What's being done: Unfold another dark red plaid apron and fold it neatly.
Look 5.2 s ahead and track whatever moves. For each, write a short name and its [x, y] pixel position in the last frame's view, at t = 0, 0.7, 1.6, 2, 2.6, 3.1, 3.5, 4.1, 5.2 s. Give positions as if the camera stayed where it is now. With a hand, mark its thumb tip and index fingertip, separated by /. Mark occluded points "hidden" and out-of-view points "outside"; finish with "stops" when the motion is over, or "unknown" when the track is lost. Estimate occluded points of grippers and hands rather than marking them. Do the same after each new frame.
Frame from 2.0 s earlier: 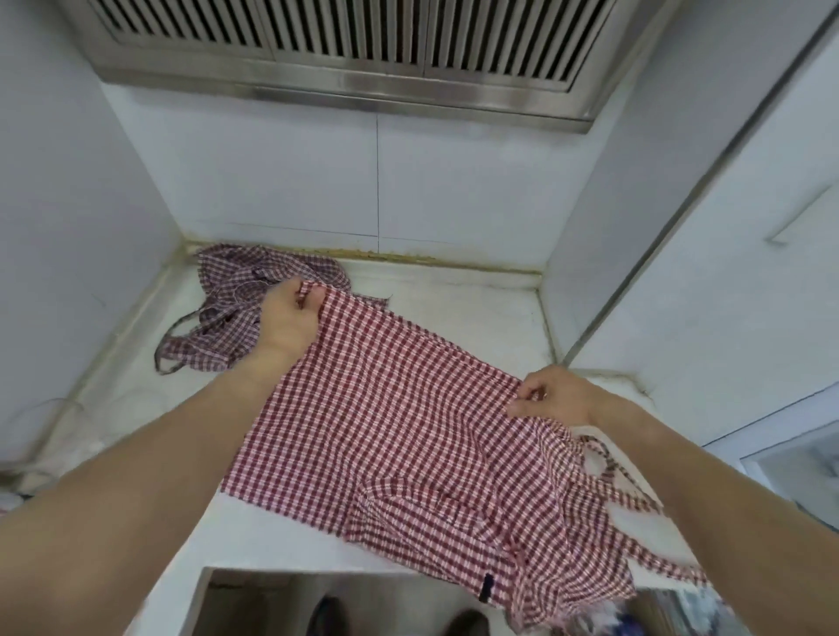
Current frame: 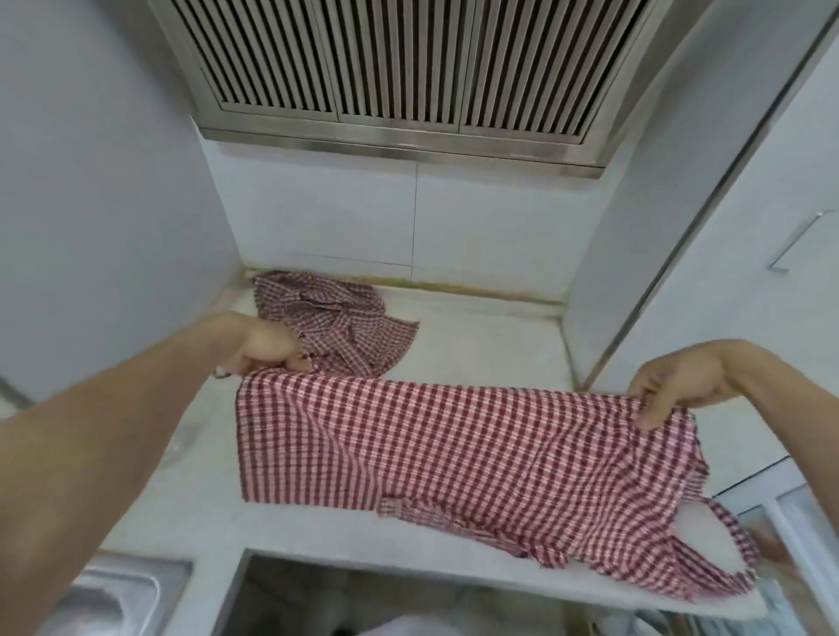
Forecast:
red and white plaid apron with patches: [478, 459] [424, 487] [402, 474] [418, 470] [411, 467] [404, 470] [412, 462] [406, 468] [405, 462]
left hand: [306, 372]/[305, 380] [401, 492]/[360, 442] [466, 521]/[426, 450] [463, 526]/[426, 450] [452, 532]/[419, 453] [452, 524]/[417, 450] [454, 521]/[416, 453] [456, 522]/[412, 454] [443, 527]/[405, 454]
right hand: [642, 439]/[631, 442] [498, 410]/[498, 401] [557, 571]/[561, 521] [667, 536]/[670, 518] [717, 435]/[698, 436] [605, 624]/[620, 590] [644, 580]/[649, 574] [667, 584]/[657, 576] [617, 540]/[614, 543]

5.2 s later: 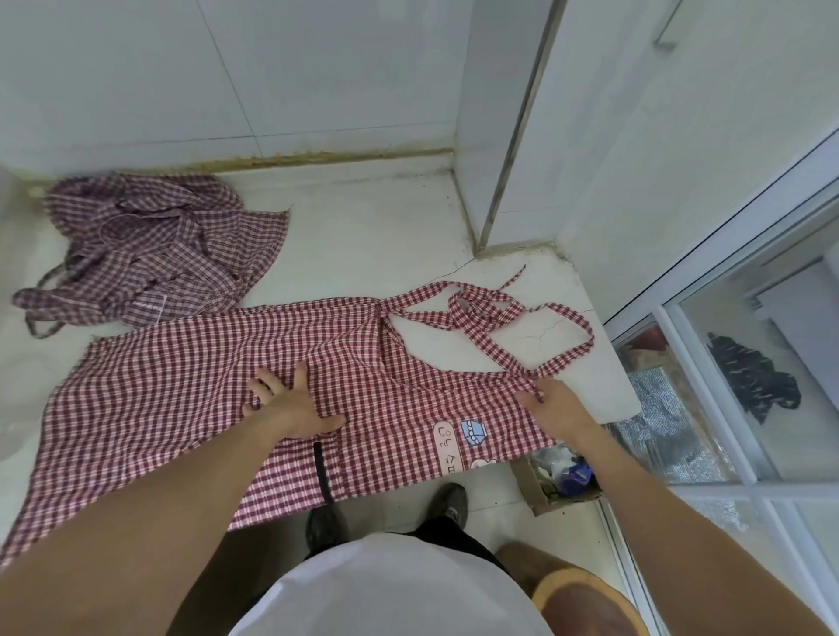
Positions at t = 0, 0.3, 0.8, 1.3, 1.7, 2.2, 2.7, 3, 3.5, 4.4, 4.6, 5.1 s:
red and white plaid apron with patches: [288, 374] [301, 382] [308, 402] [310, 404] [319, 401] [325, 398] [329, 400] [322, 394] [319, 384] [319, 407] [315, 411] [320, 405]
left hand: [347, 422]/[295, 362] [336, 392]/[285, 359] [334, 406]/[284, 366] [328, 417]/[280, 371] [327, 418]/[311, 338] [325, 420]/[313, 339] [327, 420]/[313, 339] [327, 420]/[313, 340] [328, 419]/[315, 338] [286, 350]/[282, 311] [279, 338]/[272, 327] [270, 324]/[263, 323]
right hand: [513, 388]/[513, 390] [535, 393]/[547, 406] [396, 338]/[410, 358] [400, 296]/[412, 303] [443, 303]/[464, 298] [364, 303]/[399, 319] [368, 315]/[371, 306] [354, 252]/[354, 249] [365, 189]/[372, 128] [389, 316]/[406, 317] [385, 329]/[399, 327] [387, 310]/[399, 319]

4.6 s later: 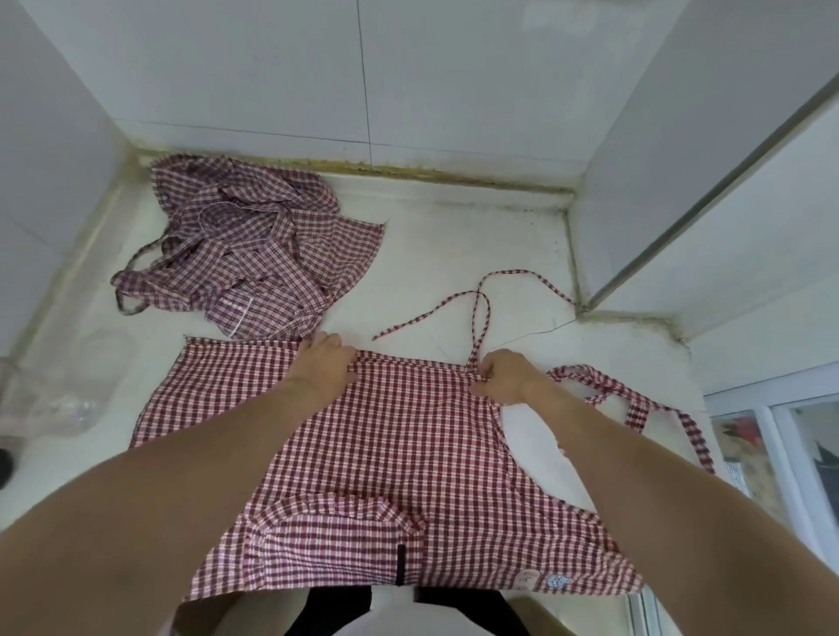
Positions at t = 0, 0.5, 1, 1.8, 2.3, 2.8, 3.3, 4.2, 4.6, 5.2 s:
red and white plaid apron with patches: [380, 459] [386, 453] [387, 455] [375, 452] [355, 412] [364, 413] [370, 411] [359, 407] [363, 407] [370, 413]
left hand: [356, 369]/[350, 354] [349, 351]/[342, 348] [323, 360]/[308, 357] [434, 453]/[421, 376] [449, 440]/[437, 357] [440, 453]/[437, 361] [438, 451]/[436, 363] [438, 451]/[435, 362] [437, 451]/[435, 362] [469, 426]/[446, 351]
right hand: [469, 386]/[482, 385] [473, 364]/[484, 375] [463, 379]/[478, 366] [463, 389]/[479, 358] [564, 375]/[563, 364] [704, 403]/[697, 396] [720, 401]/[732, 401] [651, 334]/[648, 338] [682, 348]/[684, 339] [699, 371]/[708, 362]

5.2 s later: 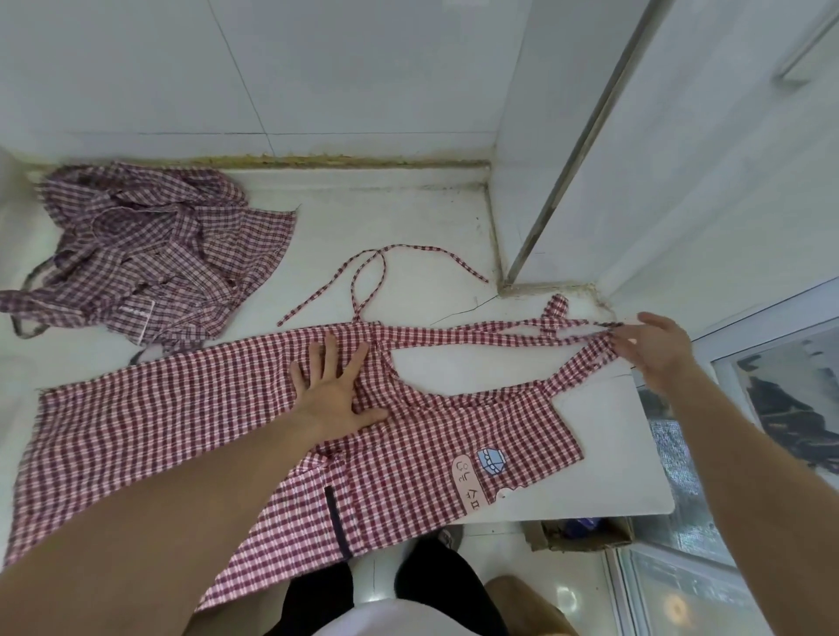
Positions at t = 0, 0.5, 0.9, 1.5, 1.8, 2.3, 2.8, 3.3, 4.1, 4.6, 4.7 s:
red and white plaid apron with patches: [282, 413] [287, 441] [339, 430] [320, 423] [329, 414] [330, 412] [324, 468] [342, 448] [344, 441] stops
left hand: [388, 415]/[362, 341] [367, 416]/[357, 377] [317, 476]/[292, 440] [333, 532]/[326, 471] [304, 499]/[322, 476] [233, 495]/[241, 483] [169, 479]/[151, 479] [145, 435]/[95, 465] [109, 457]/[78, 457] [282, 446]/[262, 402] [281, 453]/[261, 406]
right hand: [617, 332]/[629, 322] [401, 472]/[403, 416] [418, 460]/[431, 400] [348, 519]/[358, 448] [397, 536]/[364, 493] [385, 480]/[402, 500] [358, 453]/[376, 433] [363, 390]/[387, 390] [349, 390]/[387, 385] [280, 431]/[288, 407] [279, 450]/[285, 417]

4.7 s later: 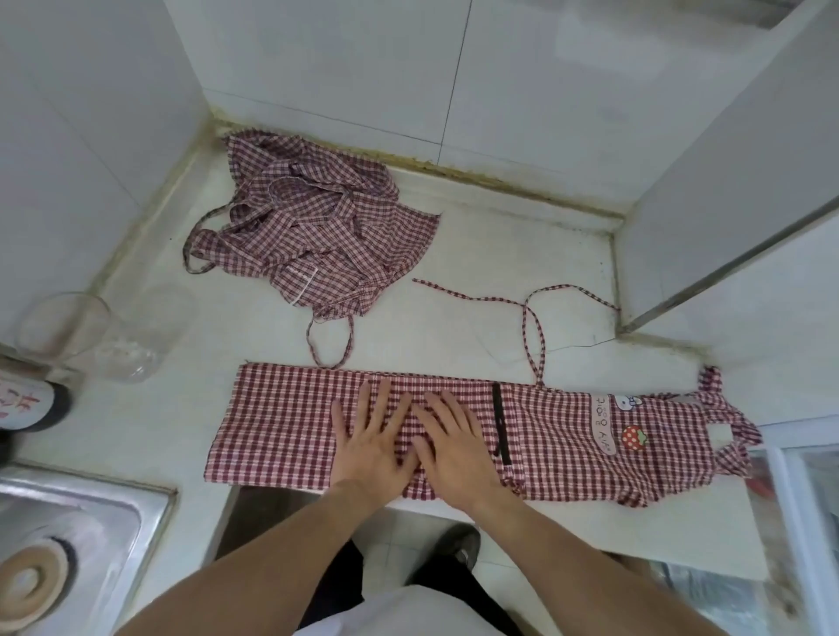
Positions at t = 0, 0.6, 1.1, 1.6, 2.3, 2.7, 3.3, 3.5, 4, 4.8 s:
red and white plaid apron with patches: [485, 439] [470, 440] [441, 426] [441, 425] [477, 434] [470, 429] [480, 421] [492, 421] [479, 419] [519, 425]
left hand: [418, 435]/[402, 387] [352, 402]/[348, 366] [485, 448]/[476, 403] [515, 474]/[486, 388] [487, 466]/[468, 383] [487, 465]/[478, 383] [564, 441]/[540, 384] [616, 457]/[579, 398] [589, 461]/[580, 409] [503, 489]/[458, 401]
right hand: [419, 432]/[417, 403] [492, 436]/[519, 398] [496, 448]/[493, 414] [655, 500]/[660, 465] [784, 450]/[798, 439] [765, 472]/[748, 453] [769, 474]/[767, 449] [728, 438]/[729, 423] [630, 443]/[638, 406] [553, 475]/[565, 415]

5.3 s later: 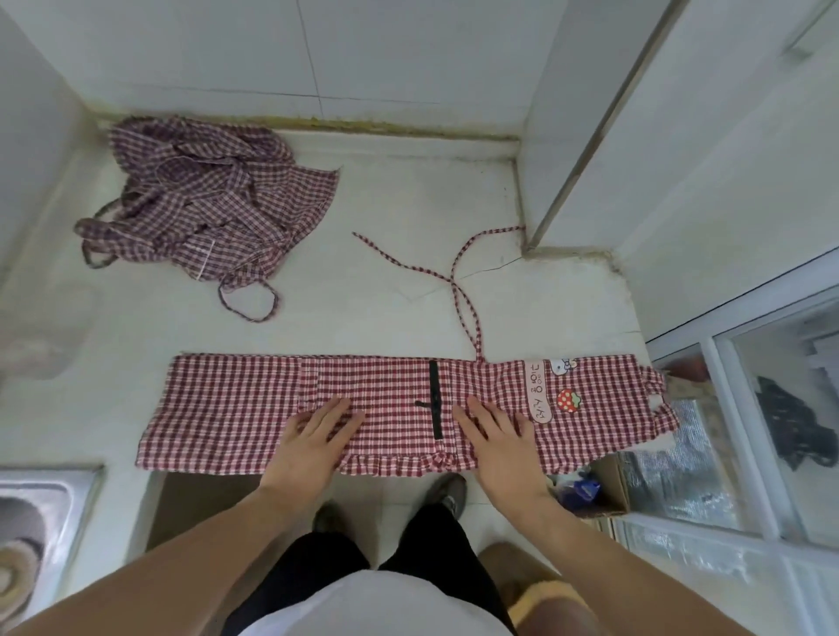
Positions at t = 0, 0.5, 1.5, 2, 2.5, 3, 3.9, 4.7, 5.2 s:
red and white plaid apron with patches: [413, 413] [377, 505] [369, 383] [337, 363] [352, 358] [366, 350] [376, 350] [368, 351] [365, 351]
left hand: [321, 478]/[354, 411] [291, 484]/[280, 488] [256, 351]/[267, 315] [349, 376]/[331, 334] [348, 371]/[330, 332] [335, 357]/[306, 332] [386, 361]/[338, 327] stops
right hand: [474, 475]/[461, 416] [434, 522]/[456, 527] [442, 359]/[459, 360] [401, 377]/[420, 378] [527, 405]/[525, 398] [641, 330]/[643, 334] [624, 305]/[632, 309] [627, 304]/[633, 299] [392, 414]/[402, 412]

